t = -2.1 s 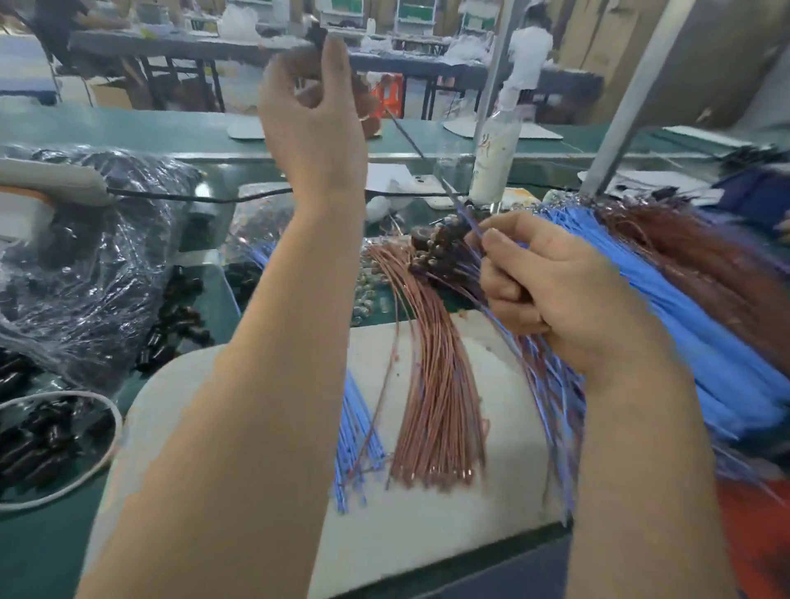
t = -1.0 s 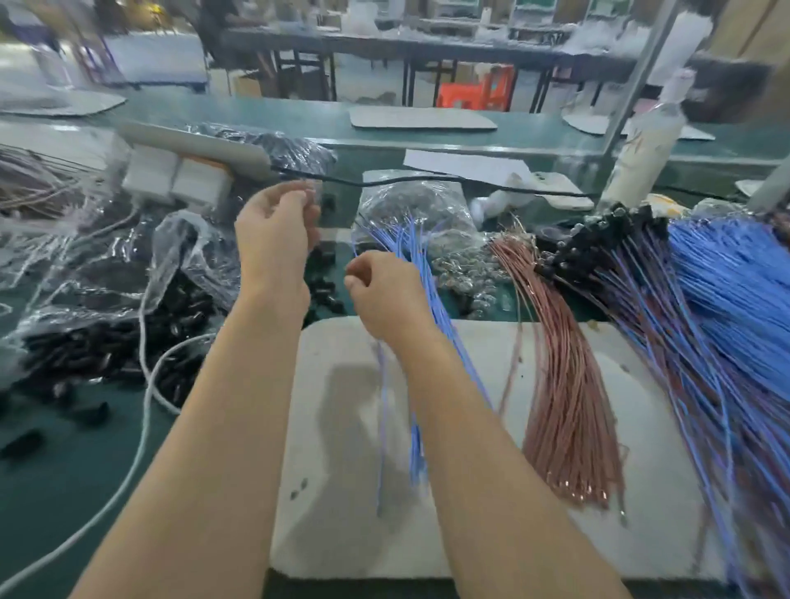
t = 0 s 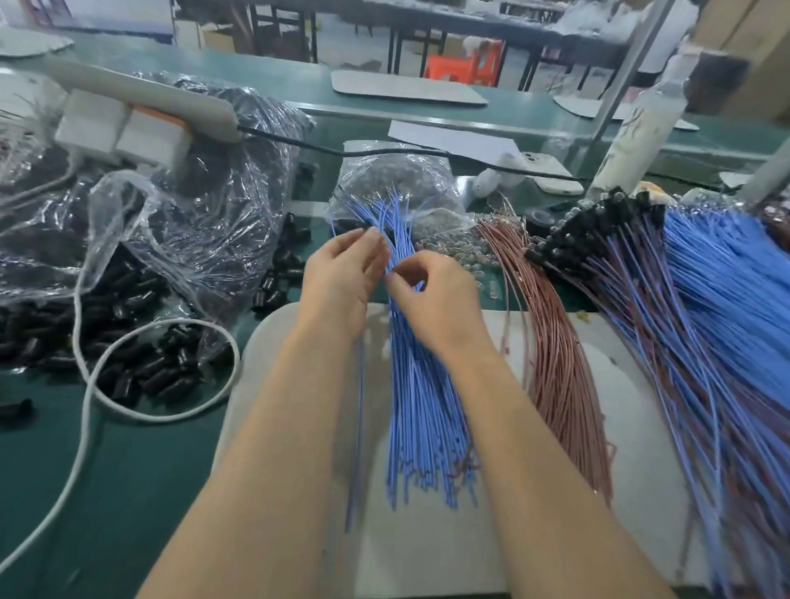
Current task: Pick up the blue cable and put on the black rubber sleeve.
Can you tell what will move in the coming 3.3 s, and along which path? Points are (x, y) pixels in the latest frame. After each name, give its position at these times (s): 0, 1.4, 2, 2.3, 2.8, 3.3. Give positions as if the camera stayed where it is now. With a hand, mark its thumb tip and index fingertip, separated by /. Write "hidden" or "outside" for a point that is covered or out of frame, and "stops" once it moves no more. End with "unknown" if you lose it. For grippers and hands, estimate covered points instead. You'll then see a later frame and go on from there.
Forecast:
black rubber sleeve: hidden (355, 222) (468, 281) (436, 249) (370, 228) (386, 250)
single blue cable: (360, 377) hidden (480, 260) (452, 234) (419, 252) (581, 288)
left hand: (376, 233)/(374, 233) (349, 217)/(351, 217) (464, 287)/(479, 280) (435, 256)/(448, 252) (382, 234)/(376, 232) (387, 257)/(389, 242)
right hand: (388, 273)/(387, 272) (418, 250)/(414, 254) (512, 226)/(530, 205) (442, 242)/(433, 248) (485, 208)/(475, 216) (472, 212)/(474, 211)

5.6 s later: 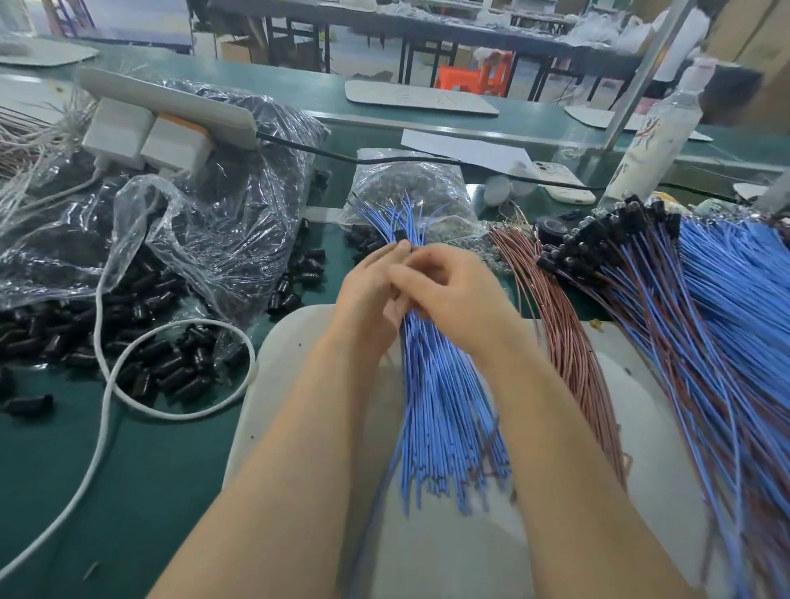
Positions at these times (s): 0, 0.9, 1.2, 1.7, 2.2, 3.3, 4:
black rubber sleeve: (401, 236) (423, 238) (411, 234) (413, 247) (425, 240) (382, 237) (399, 242)
single blue cable: (393, 463) (404, 417) (407, 433) (423, 455) (426, 437) (388, 427) (395, 436)
left hand: (401, 249)/(410, 249) (434, 249)/(427, 246) (423, 244)/(413, 243) (412, 244)/(417, 247) (429, 252)/(433, 252) (379, 245)/(389, 230) (400, 247)/(403, 243)
right hand: (379, 274)/(378, 281) (417, 274)/(416, 282) (411, 282)/(413, 291) (409, 287)/(414, 297) (421, 274)/(421, 284) (486, 277)/(500, 277) (510, 292)/(516, 277)

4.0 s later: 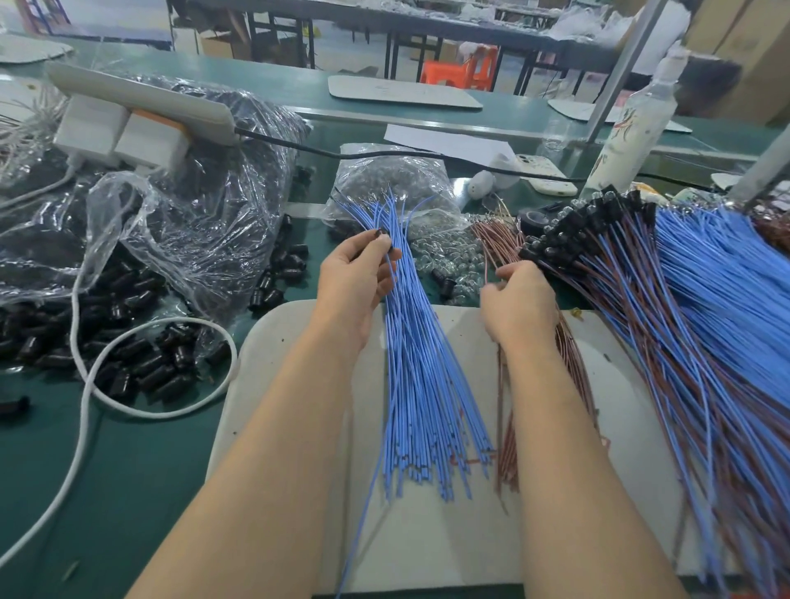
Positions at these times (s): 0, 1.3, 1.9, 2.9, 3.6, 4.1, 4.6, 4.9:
black rubber sleeve: (384, 235) (455, 263) (432, 254) (441, 267) (436, 256) (435, 263) stops
single blue cable: (384, 426) (405, 429) (411, 434) (398, 423) (398, 417) (385, 422) (372, 389) (371, 394)
single brown cable: (500, 358) (637, 231) (543, 211) (539, 223) (543, 207) (575, 196) (579, 193) (571, 198)
left hand: (385, 239)/(387, 236) (454, 265)/(466, 274) (437, 259)/(432, 258) (443, 264)/(450, 268) (439, 265)/(448, 267) (443, 270)/(436, 268) (440, 271)/(442, 268) (439, 267)/(439, 261)
right hand: (495, 282)/(500, 267) (576, 237)/(579, 226) (473, 231)/(462, 235) (530, 231)/(515, 225) (454, 254)/(450, 248) (493, 234)/(486, 234) (482, 233)/(476, 232) (468, 240)/(463, 242)

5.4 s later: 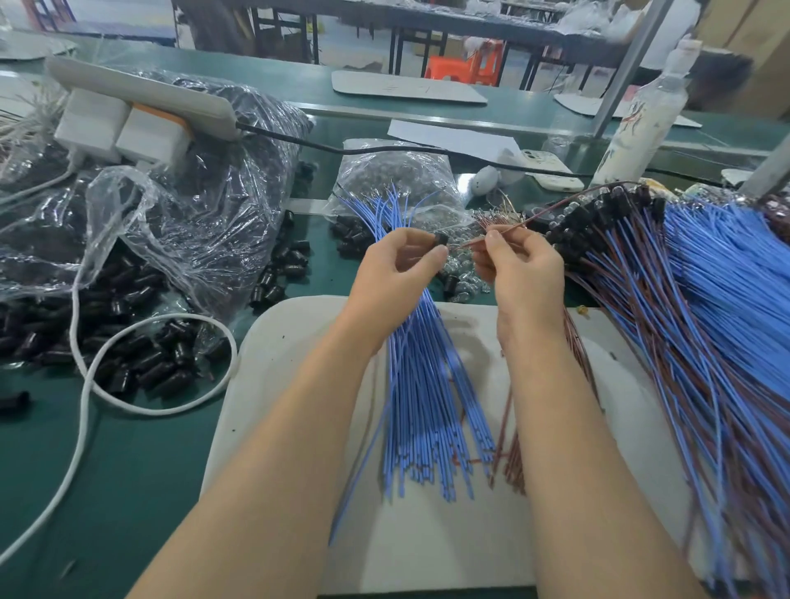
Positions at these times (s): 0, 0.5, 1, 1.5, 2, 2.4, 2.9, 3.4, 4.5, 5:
black rubber sleeve: (441, 241) (443, 258) (443, 260) (442, 259) (448, 249) (445, 257) (445, 264) (446, 262) (447, 252) (366, 227)
single blue cable: (384, 408) (386, 401) (377, 382) (377, 379) (391, 402) (386, 404) (376, 392) (375, 389) (373, 398) (341, 453)
single brown cable: (568, 199) (564, 197) (588, 191) (591, 188) (581, 191) (582, 191) (591, 188) (597, 191) (586, 226) (363, 252)
left hand: (445, 248)/(442, 244) (445, 264)/(448, 259) (446, 264)/(444, 259) (446, 263)/(445, 259) (450, 258)/(453, 256) (449, 266)/(452, 264) (448, 269)/(448, 264) (448, 268)/(448, 262) (447, 258)/(459, 247) (369, 228)/(380, 233)
right hand: (493, 235)/(488, 230) (470, 238)/(462, 233) (506, 226)/(496, 220) (504, 226)/(494, 220) (504, 234)/(492, 226) (490, 231)/(476, 221) (508, 227)/(498, 218) (497, 229)/(481, 224) (466, 226)/(436, 232) unknown

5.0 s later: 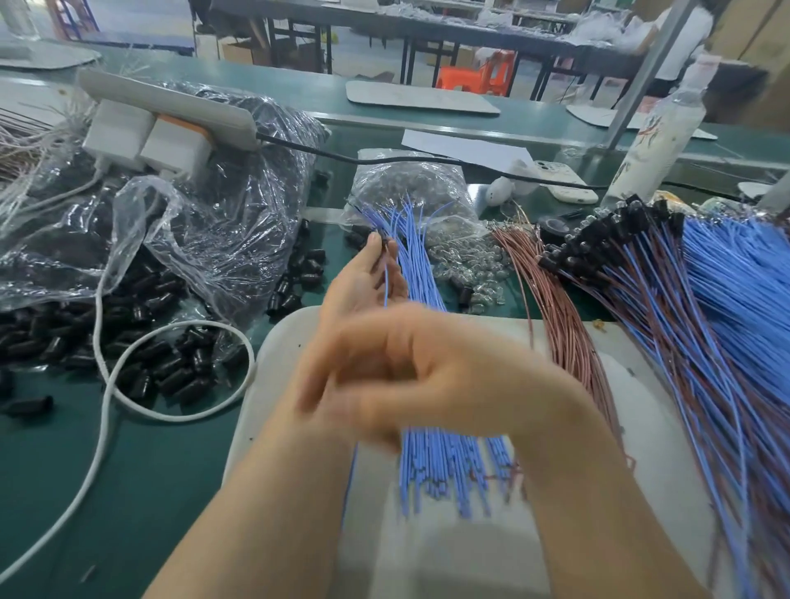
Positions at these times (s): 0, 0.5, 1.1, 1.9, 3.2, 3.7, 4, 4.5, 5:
black rubber sleeve: (381, 237) (406, 234) (423, 236) (420, 233) (427, 236) (423, 235) (437, 241) (444, 240) (450, 243)
single blue cable: (353, 463) (380, 424) (384, 423) (389, 416) (391, 413) (387, 403) (388, 397) (389, 397) (391, 390)
single brown cable: (378, 262) (379, 443) (397, 448) (399, 447) (398, 440) (394, 441) stops
left hand: (384, 238)/(396, 243) (406, 249)/(420, 251) (424, 246)/(427, 248) (422, 241)/(428, 244) (426, 246)/(432, 246) (422, 242)/(427, 242) (433, 253)/(441, 238) (436, 255)/(446, 238) (440, 260)/(456, 240)

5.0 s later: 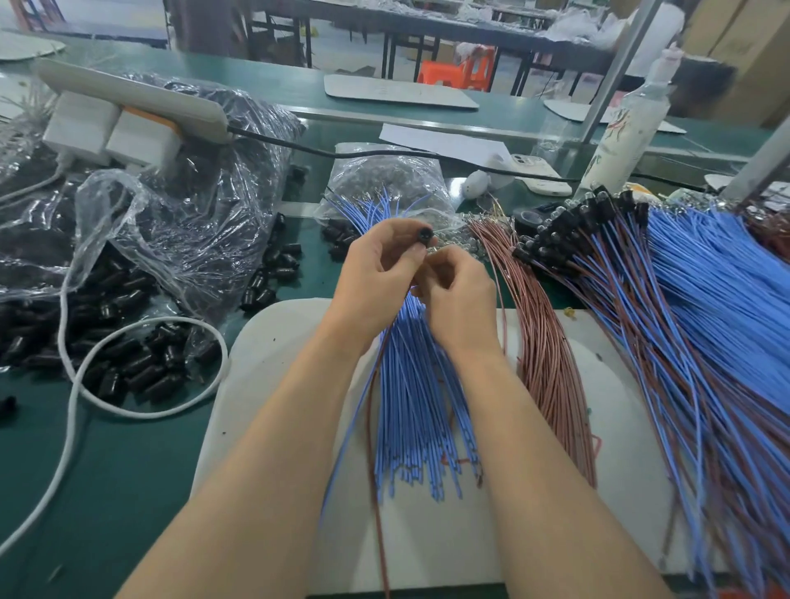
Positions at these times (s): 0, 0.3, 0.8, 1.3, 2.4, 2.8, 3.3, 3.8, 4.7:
black rubber sleeve: (425, 235) (426, 248) (422, 254) (384, 228) (381, 232) (382, 232) (383, 233) (385, 234) (390, 236)
single blue cable: (369, 380) (364, 384) (361, 386) (350, 380) hidden hidden hidden hidden hidden
left hand: (415, 252)/(430, 232) (411, 268)/(434, 243) (409, 272)/(432, 250) (379, 243)/(391, 224) (379, 246)/(390, 229) (380, 247)/(391, 229) (381, 245)/(389, 230) (384, 250)/(392, 231) (388, 249)/(397, 231)
right hand: (419, 263)/(417, 270) (420, 272)/(415, 273) (422, 277)/(413, 261) (476, 259)/(462, 249) (435, 257)/(438, 255) (410, 259)/(407, 251) (455, 246)/(447, 239) (417, 254)/(413, 239) (461, 223)/(451, 210)

